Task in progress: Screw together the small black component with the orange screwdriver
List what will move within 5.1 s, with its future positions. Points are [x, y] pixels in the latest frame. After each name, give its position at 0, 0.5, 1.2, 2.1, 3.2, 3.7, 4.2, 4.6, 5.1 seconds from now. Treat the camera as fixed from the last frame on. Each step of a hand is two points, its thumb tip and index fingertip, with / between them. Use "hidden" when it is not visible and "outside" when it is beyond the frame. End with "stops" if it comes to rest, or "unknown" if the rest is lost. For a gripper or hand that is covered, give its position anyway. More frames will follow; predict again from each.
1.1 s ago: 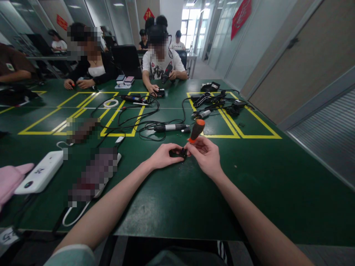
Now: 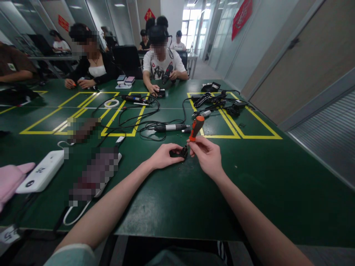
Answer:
orange and black screwdriver: [195, 131] [197, 132] [195, 131] [197, 129] [196, 131] [199, 130] [201, 131] [195, 131] [203, 136]
right hand: [187, 142]/[188, 144] [186, 144]/[191, 143] [187, 143]/[188, 144] [188, 142]/[189, 140] [187, 143]/[189, 142] [187, 143]/[188, 140] [189, 143]/[193, 135] [188, 145]/[192, 134] [187, 144]/[188, 137]

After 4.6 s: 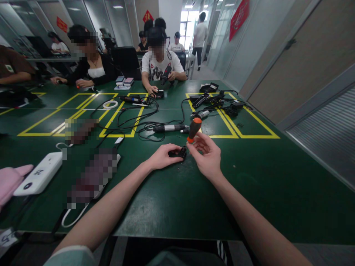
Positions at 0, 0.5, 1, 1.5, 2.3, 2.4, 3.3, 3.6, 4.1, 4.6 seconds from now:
orange and black screwdriver: [193, 132] [202, 136] [198, 134] [193, 135] [197, 132] [195, 132] [190, 130] [188, 129] [181, 127] [184, 127]
small black component: [177, 153] [178, 153] [178, 153] [178, 153] [179, 152] [179, 152] [184, 153] [184, 153] [187, 154] [187, 154]
left hand: [183, 160]/[184, 152] [183, 159]/[184, 154] [184, 160]/[184, 153] [184, 160]/[185, 154] [183, 158]/[185, 151] [183, 158]/[186, 151] [188, 139]/[191, 132] [190, 140]/[187, 133] stops
right hand: [187, 145]/[190, 134] [186, 144]/[187, 138] [185, 144]/[189, 142] [185, 146]/[190, 142] [186, 143]/[189, 137] [186, 143]/[190, 137] [186, 143]/[182, 142] [192, 144]/[188, 136] [184, 159]/[178, 149] [182, 158]/[180, 152]

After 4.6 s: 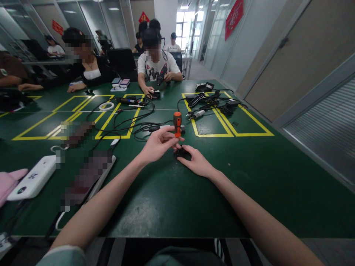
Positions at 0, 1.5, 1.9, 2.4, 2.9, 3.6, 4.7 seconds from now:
left hand: [183, 140]/[180, 132] [182, 144]/[179, 135] [183, 143]/[180, 135] [183, 142]/[181, 135] [181, 144]/[178, 134] [178, 144]/[170, 137] [180, 145]/[174, 135]

